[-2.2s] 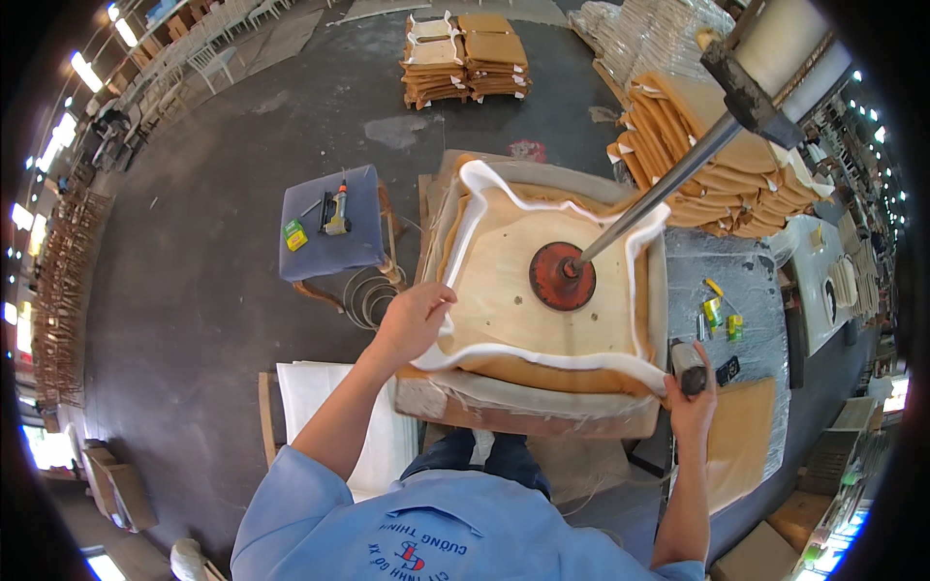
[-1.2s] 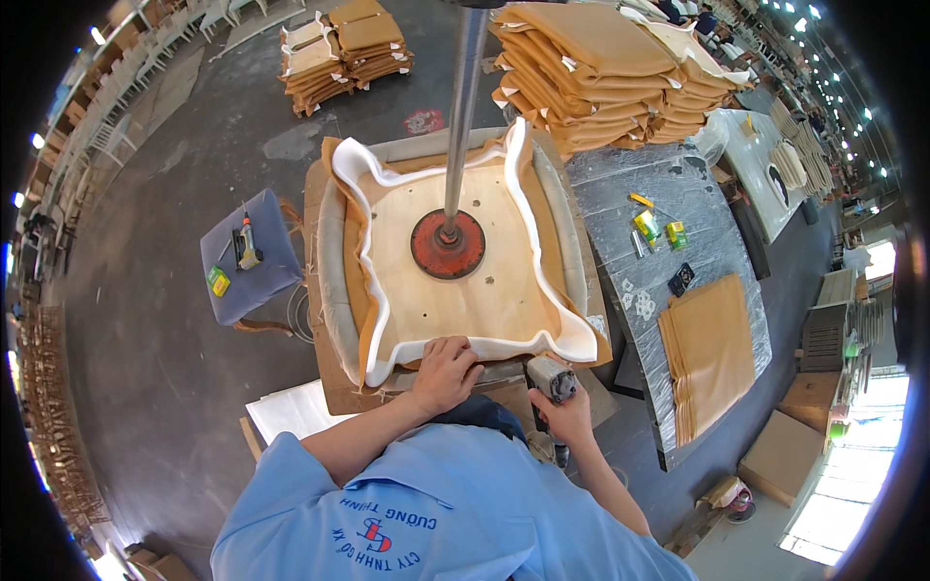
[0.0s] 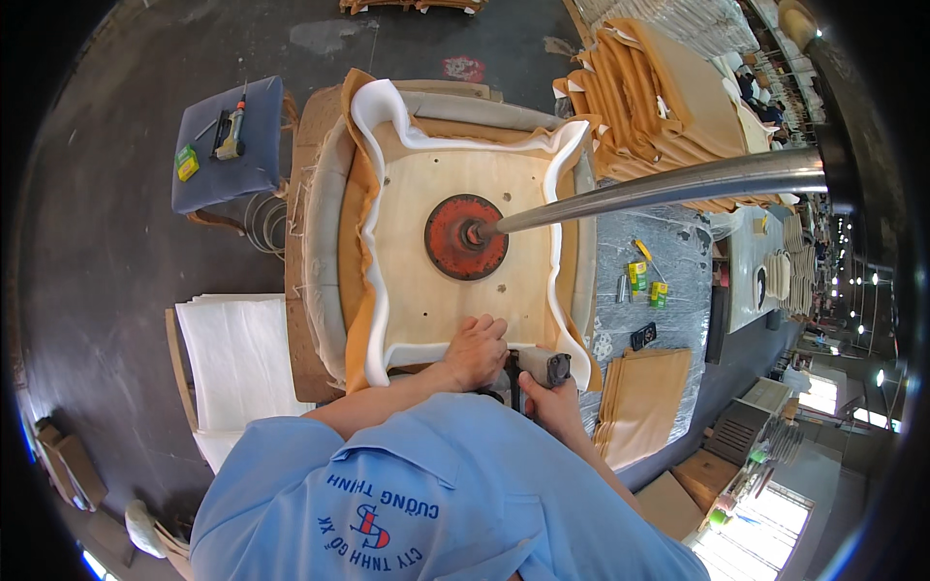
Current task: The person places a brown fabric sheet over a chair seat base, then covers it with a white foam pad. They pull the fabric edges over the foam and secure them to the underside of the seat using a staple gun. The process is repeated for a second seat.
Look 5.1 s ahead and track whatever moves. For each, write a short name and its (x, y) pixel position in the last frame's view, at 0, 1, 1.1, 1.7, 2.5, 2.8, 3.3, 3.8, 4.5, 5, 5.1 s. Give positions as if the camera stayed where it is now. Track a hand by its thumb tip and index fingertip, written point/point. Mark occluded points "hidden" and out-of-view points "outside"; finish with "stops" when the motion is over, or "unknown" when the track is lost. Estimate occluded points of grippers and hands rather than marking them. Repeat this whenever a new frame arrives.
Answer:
silver pneumatic staple gun: (538, 370) (546, 356) (549, 358) (498, 374) (545, 390) (548, 373) (545, 355) (543, 354) (530, 358) stops
left hand: (508, 357)/(498, 357) (452, 369)/(443, 359) (457, 363)/(450, 357) (463, 350)/(455, 348) (506, 358)/(505, 340) (516, 353)/(509, 342) (514, 346)/(512, 340) (506, 346)/(505, 337) (502, 339)/(501, 330) (497, 337)/(497, 332) (492, 337)/(493, 332)
right hand: (520, 377)/(534, 350) (523, 356)/(537, 355) (528, 356)/(539, 359) (473, 377)/(477, 380) (527, 383)/(529, 385) (529, 370)/(534, 372) (526, 358)/(533, 362) (522, 357)/(532, 356) (508, 363)/(518, 367) (503, 361)/(512, 368) (504, 363)/(512, 373)

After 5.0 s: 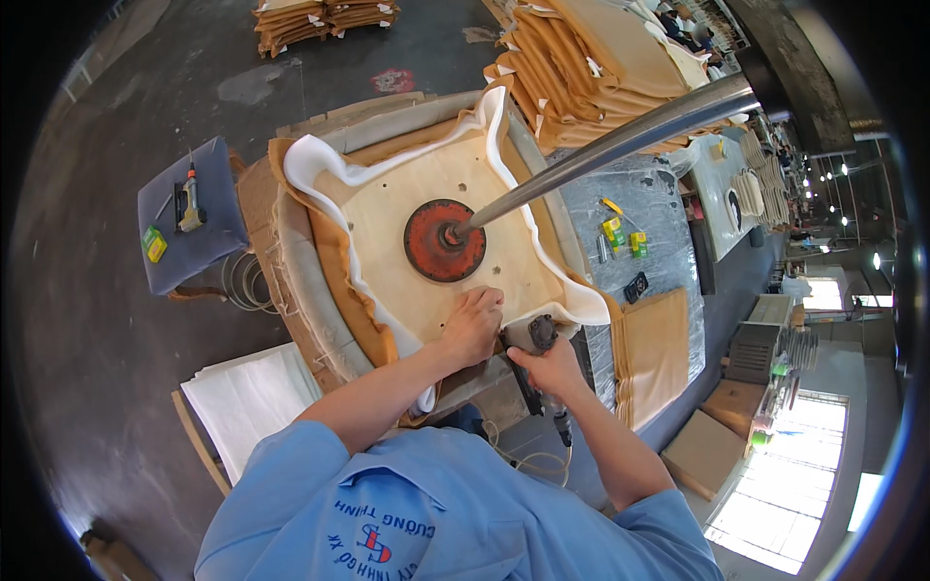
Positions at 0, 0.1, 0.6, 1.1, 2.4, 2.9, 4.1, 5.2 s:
silver pneumatic staple gun: (529, 341) (531, 345) (521, 345) (516, 357) (560, 429) (572, 414) (612, 336) (629, 308)
padded rotating seat mold: (421, 261) (421, 261) (421, 261) (421, 261) (439, 274) (463, 271) (533, 252) (590, 254)
left hand: (497, 329)/(496, 324) (493, 331)/(492, 326) (490, 329)/(490, 326) (484, 336)/(482, 332) (457, 407)/(475, 369) (455, 394)/(464, 361) (465, 396)/(466, 365) (489, 380)/(477, 359)
right hand: (510, 350)/(520, 354) (511, 352)/(521, 359) (501, 358)/(515, 365) (494, 366)/(507, 376) (528, 431)/(543, 403) (545, 409)/(553, 403) (598, 324)/(605, 321) (589, 295)/(587, 286)

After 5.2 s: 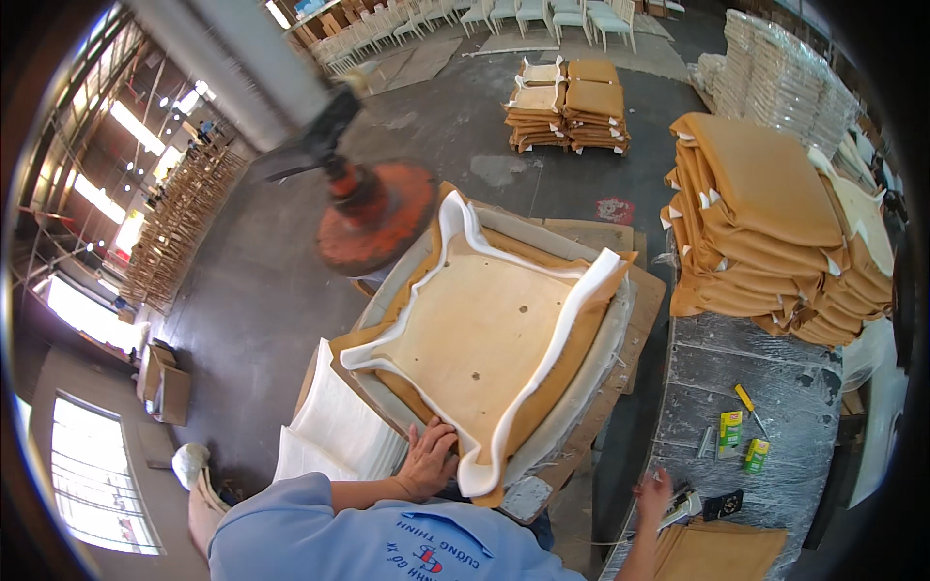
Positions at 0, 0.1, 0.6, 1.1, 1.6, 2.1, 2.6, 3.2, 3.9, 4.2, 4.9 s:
brown upholstered seat cushion with plywood base: (480, 337) (470, 349) (474, 339) (476, 354) (479, 354) (527, 383) (597, 378) (544, 417) (532, 395) (538, 391) (591, 437)
padded rotating seat mold: (494, 352) (466, 360) (423, 350) (403, 311) stops
left hand: (456, 461)/(457, 436) (456, 469)/(461, 446) (424, 425)/(430, 405) (404, 428)/(393, 413) (364, 388)/(371, 374) (436, 326)/(440, 338) (477, 262)/(500, 263) (451, 310)/(473, 296) (427, 391)/(421, 354) (459, 346)/(463, 337) (504, 393)/(530, 375)
right hand: (642, 476)/(654, 468) (575, 483)/(594, 460) (483, 461)/(502, 451) (622, 363)/(635, 365) (672, 431)/(664, 437) (682, 433)/(671, 439) (744, 470)/(722, 447) (672, 485)/(701, 440) (566, 508)/(608, 504) (550, 511)/(576, 512) (575, 549)/(603, 545)

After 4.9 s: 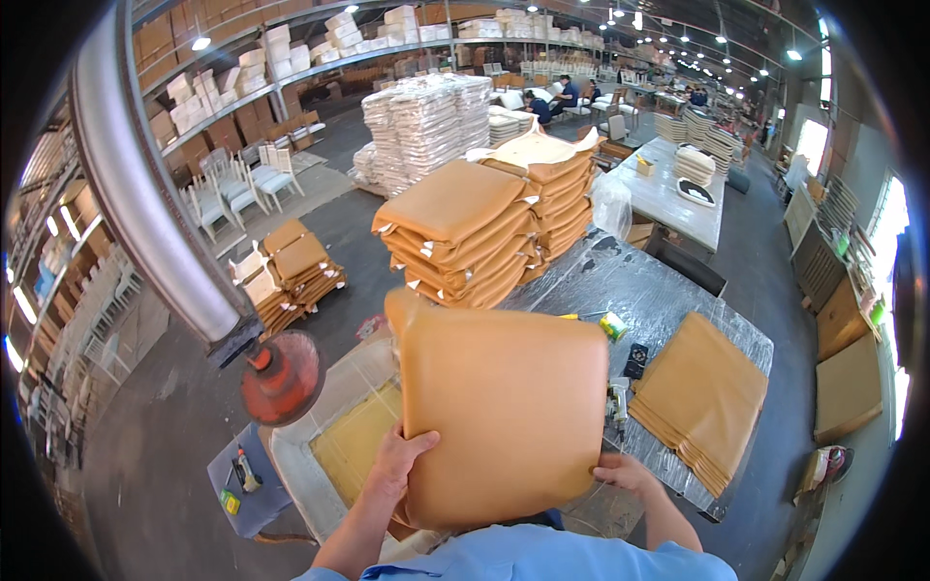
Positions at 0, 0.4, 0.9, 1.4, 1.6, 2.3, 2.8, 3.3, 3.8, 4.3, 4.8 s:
brown upholstered seat cushion with plywood base: (501, 414) (586, 410) (671, 426) (640, 278) (602, 211) (541, 119) (531, 146) (529, 143) (524, 147) (532, 145) (532, 145)
padded rotating seat mold: (363, 443) (363, 443) (377, 440) (381, 429) (379, 418) (381, 405) (372, 401) (374, 399) (381, 407) (373, 447) (387, 448)
left hand: (434, 438)/(433, 421) (528, 411)/(550, 374) (480, 384)/(475, 373) (472, 379)/(466, 377) (461, 376)/(457, 376) (449, 385)/(444, 383) (444, 385)/(437, 382) (452, 392)/(448, 383) (461, 392)/(455, 387) (464, 372)/(457, 366) (481, 509)/(457, 493)
right hand: (591, 466)/(599, 449) (688, 472)/(680, 424) (736, 464)/(734, 460) (718, 315)/(709, 312) (676, 246)/(667, 243) (579, 131)/(580, 144) (554, 160)/(560, 171) (543, 142)/(551, 146) (553, 164)/(558, 170) (556, 327)/(559, 328) (614, 463)/(618, 459)

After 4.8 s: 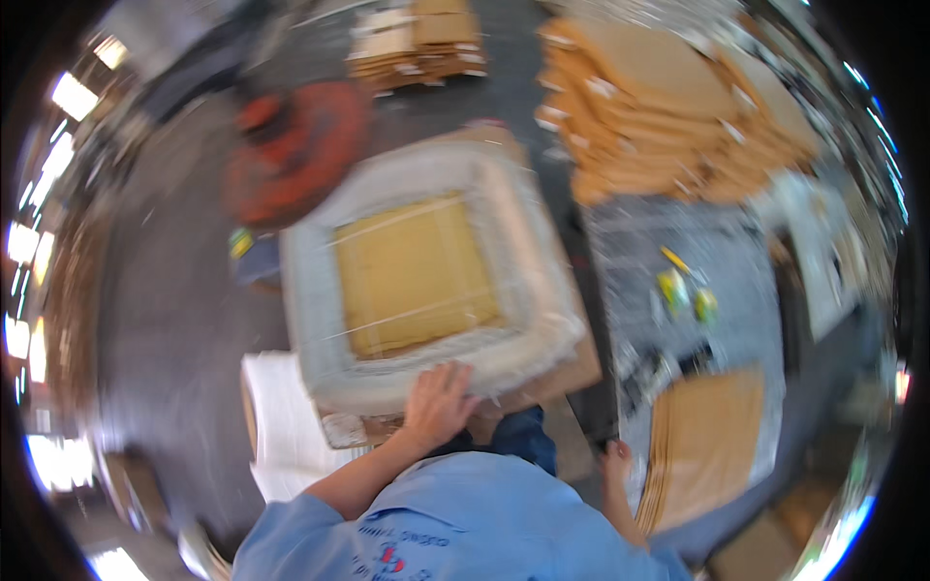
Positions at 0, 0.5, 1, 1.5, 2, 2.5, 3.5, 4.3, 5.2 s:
brown fabric sheet: (708, 443) (708, 443) (715, 424) (711, 421) (779, 487) (780, 509) (607, 155) (464, 108) (403, 272)
padded rotating seat mold: (418, 276) (445, 293) (443, 287) (438, 272) (437, 273) (367, 417) stops
left hand: (470, 400)/(460, 368) (455, 400)/(442, 365) (464, 398)/(440, 364) (456, 400)/(444, 359) (458, 423)/(437, 382) (442, 394)/(447, 367) (383, 83)/(390, 86) (230, 145)/(236, 145) (285, 370)/(285, 367)
right hand: (609, 437)/(615, 434) (642, 444)/(642, 445) (667, 389)/(677, 386) (682, 402)/(681, 405) (808, 484)/(809, 487) unknown

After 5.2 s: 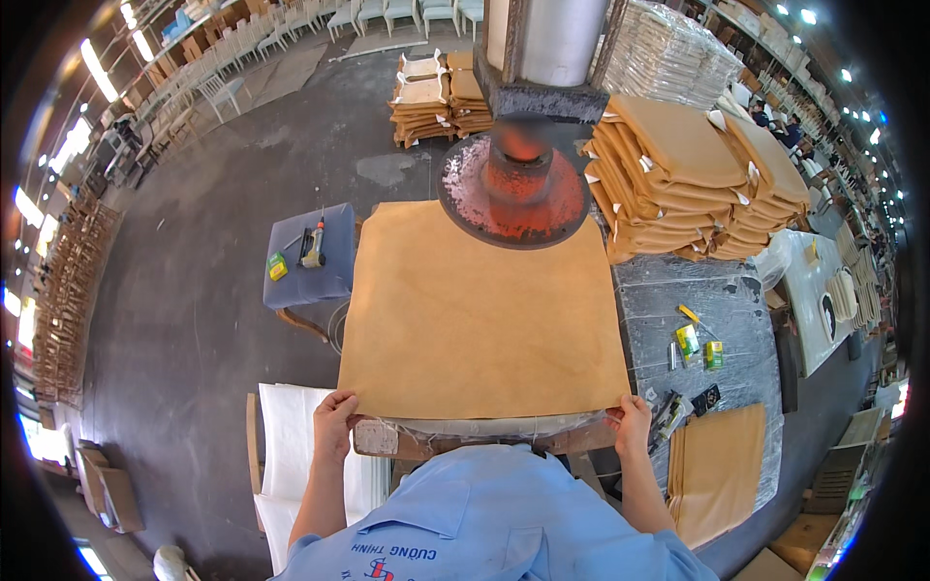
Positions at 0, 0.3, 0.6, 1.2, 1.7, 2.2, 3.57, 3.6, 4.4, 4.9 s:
left hand: (354, 392)/(353, 390) (354, 403)/(352, 397) (352, 406)/(351, 399) (349, 416)/(345, 409) (351, 419)/(345, 414) (350, 419)/(344, 415) (499, 440)/(502, 409) (499, 440)/(502, 409) (500, 437)/(503, 406) (505, 433)/(507, 401)
right hand: (625, 391)/(620, 396) (623, 402)/(619, 407) (623, 404)/(618, 408) (622, 413)/(617, 417) (619, 421)/(613, 425) (625, 416)/(631, 410) (527, 435)/(526, 415) (531, 425)/(532, 405) (596, 257)/(596, 265) (602, 252)/(606, 260)

